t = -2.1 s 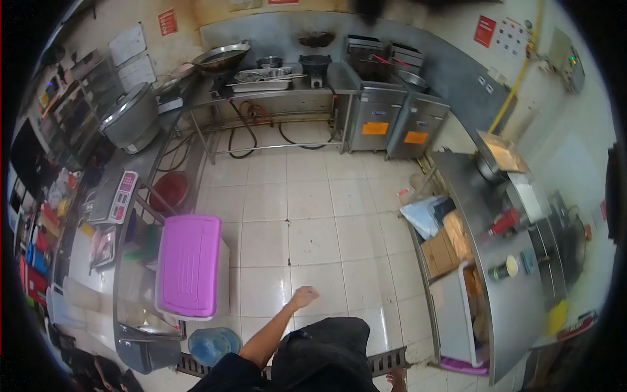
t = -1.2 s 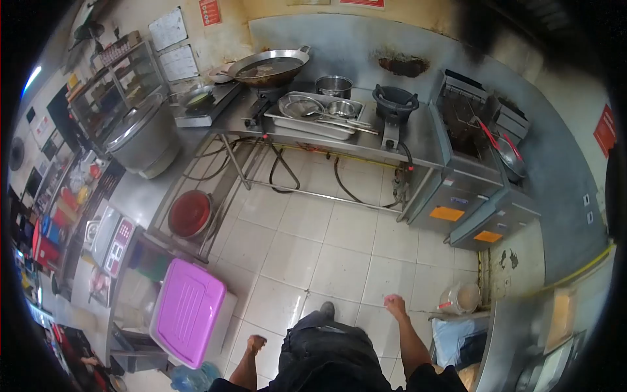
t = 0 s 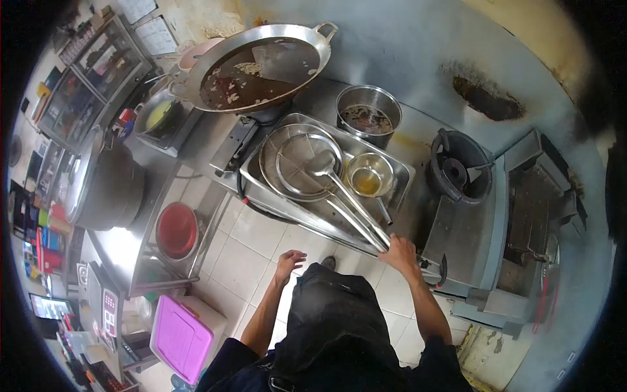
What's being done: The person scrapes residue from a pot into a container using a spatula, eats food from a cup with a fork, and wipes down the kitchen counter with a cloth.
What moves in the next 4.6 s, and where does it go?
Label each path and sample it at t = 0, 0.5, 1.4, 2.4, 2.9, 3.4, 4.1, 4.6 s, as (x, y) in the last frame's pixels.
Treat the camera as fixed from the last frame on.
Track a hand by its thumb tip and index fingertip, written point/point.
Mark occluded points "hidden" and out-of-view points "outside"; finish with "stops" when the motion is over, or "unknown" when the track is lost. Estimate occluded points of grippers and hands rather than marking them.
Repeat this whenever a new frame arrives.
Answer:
steel pot with oily residue: (368, 115) (368, 115) (368, 115) (368, 115) (368, 115) (369, 113) (377, 108) (387, 93)
bunch of metal strainers and ladle: (315, 174) (318, 169) (318, 174) (304, 161) stops
left hand: (298, 254)/(302, 255) (324, 226)/(327, 229) (358, 232)/(362, 244) (346, 226)/(346, 233) (353, 133)/(355, 135) (353, 126)/(353, 132) (354, 116)/(353, 123) (349, 95)/(349, 102)
right hand: (382, 257)/(393, 238) (384, 253)/(394, 238) (374, 261)/(376, 252) (412, 206)/(411, 207) (406, 113)/(406, 115) (395, 100)/(397, 102) (407, 94)/(408, 95) (428, 74)/(432, 76)

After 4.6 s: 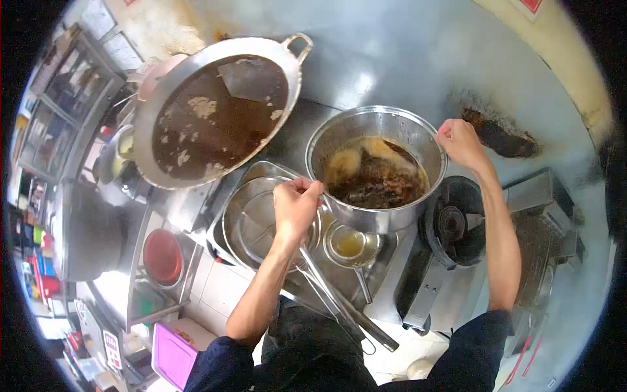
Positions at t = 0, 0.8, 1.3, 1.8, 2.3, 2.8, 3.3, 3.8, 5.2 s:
steel pot with oily residue: (375, 167) (348, 242) (345, 248) (358, 262) (376, 297) (390, 388) outside outside outside
left hand: (317, 186)/(317, 195) (271, 250)/(269, 260) (264, 258)/(263, 267) (274, 265)/(267, 275) (295, 271)/(288, 275) (361, 351)/(352, 354) outside outside outside
right hand: (439, 134)/(444, 135) (434, 236)/(439, 235) (439, 244)/(445, 245) (447, 276)/(452, 275) (437, 343)/(445, 339) outside outside outside outside

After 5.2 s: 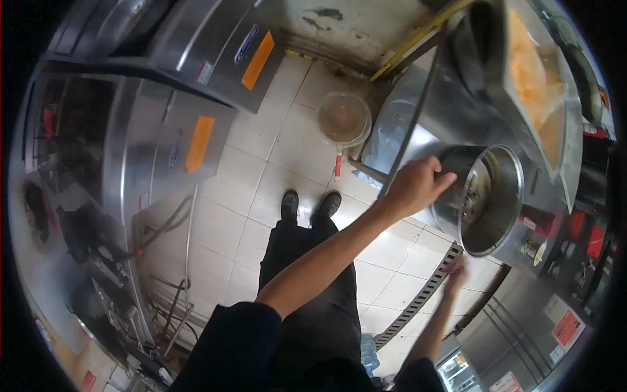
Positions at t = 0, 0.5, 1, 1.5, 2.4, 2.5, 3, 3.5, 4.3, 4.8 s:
mesh sieve with red handle: (343, 120) (342, 126) (333, 179) (404, 226) (436, 151) (435, 153) (430, 235) hidden hidden hidden
bag-lined plastic bucket with orange crumbs: (345, 122) (345, 122) (340, 126) (306, 184) (366, 206) (366, 208) (365, 209) (365, 209) hidden hidden
left hand: (448, 177)/(433, 172) (307, 149)/(309, 149) (325, 137)/(322, 137) (296, 208)/(297, 206) (352, 228)/(350, 228) (351, 229)/(350, 228) (346, 264)/(347, 260) (470, 288)/(459, 297) (479, 349)/(476, 345) (513, 361)/(508, 365)
right hand: (462, 257)/(454, 260) (333, 157)/(334, 158) (346, 230)/(348, 235) (403, 271)/(400, 280) (420, 177)/(429, 178) (420, 180)/(428, 180) (453, 284)/(450, 282) (458, 305)/(456, 302) (513, 357)/(514, 353) (534, 350)/(537, 348)

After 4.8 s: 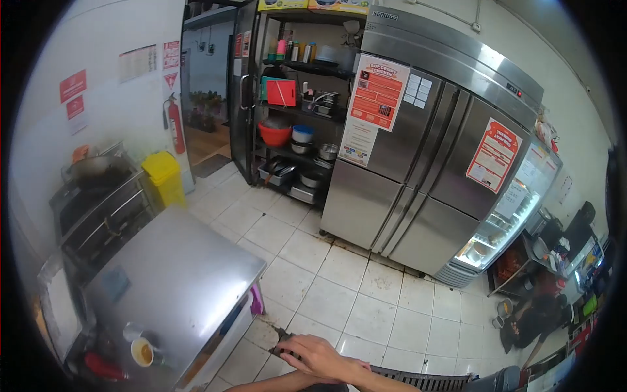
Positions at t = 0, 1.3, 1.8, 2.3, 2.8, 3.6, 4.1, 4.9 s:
left hand: (359, 363)/(369, 372) (314, 129)/(319, 130) (295, 102)/(300, 103) (296, 95)/(298, 96) (300, 94)/(302, 95) (304, 99)/(306, 100) (307, 99)/(309, 100) (310, 98)/(313, 99)
right hand: (287, 355)/(281, 346) (285, 119)/(281, 117) (295, 93)/(294, 90) (337, 55)/(337, 54) (348, 44)/(350, 43) (344, 41)/(345, 40) (358, 44)/(362, 46) (365, 43)/(367, 44)

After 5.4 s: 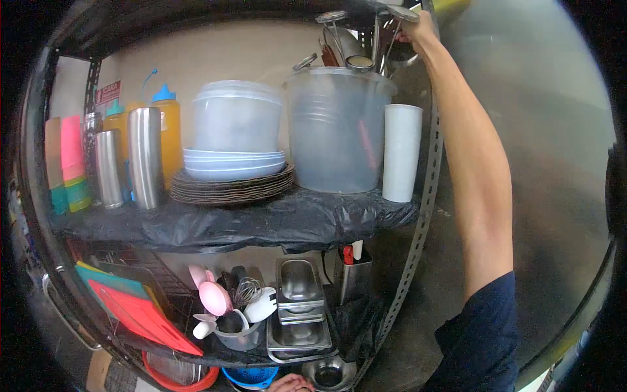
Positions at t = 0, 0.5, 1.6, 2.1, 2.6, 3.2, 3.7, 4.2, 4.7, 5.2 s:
left hand: (294, 384)/(302, 379) (462, 280)/(491, 207) unknown

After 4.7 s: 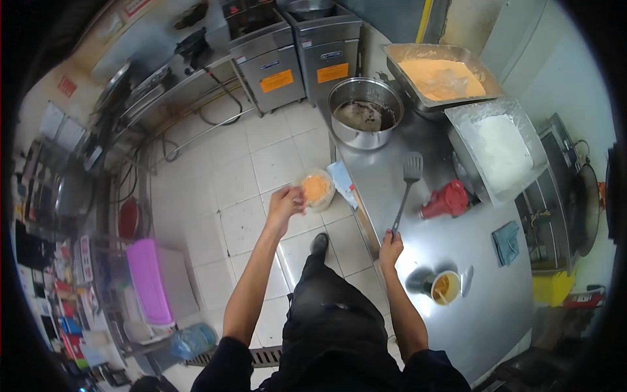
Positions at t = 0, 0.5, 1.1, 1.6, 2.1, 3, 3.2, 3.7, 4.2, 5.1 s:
steel pot with oily residue: (364, 113) (366, 109) (366, 112) (333, 101) (278, 118) (276, 183) (280, 188) (278, 201) (282, 199) (298, 187)
slotted metal spatula: (407, 191) (414, 178) (411, 179) (413, 180) (414, 179) (323, 186) (324, 188) (299, 186) (313, 165) (322, 159)
left hand: (299, 188)/(303, 193) (335, 111)/(330, 118) (333, 108)/(331, 114) (312, 86)/(312, 94) (260, 105)/(256, 115) (260, 183)/(258, 190) (265, 189)/(263, 194) (262, 200)/(260, 204) (264, 196)/(263, 200) (292, 177)/(289, 176)
right hand: (389, 230)/(387, 235) (394, 208)/(392, 215) (393, 207)/(392, 213) (393, 208)/(392, 215) (395, 211)/(394, 217) (329, 202)/(331, 199) (331, 207)/(334, 208) (314, 201)/(318, 196) (324, 181)/(325, 178) (327, 176)/(330, 174)

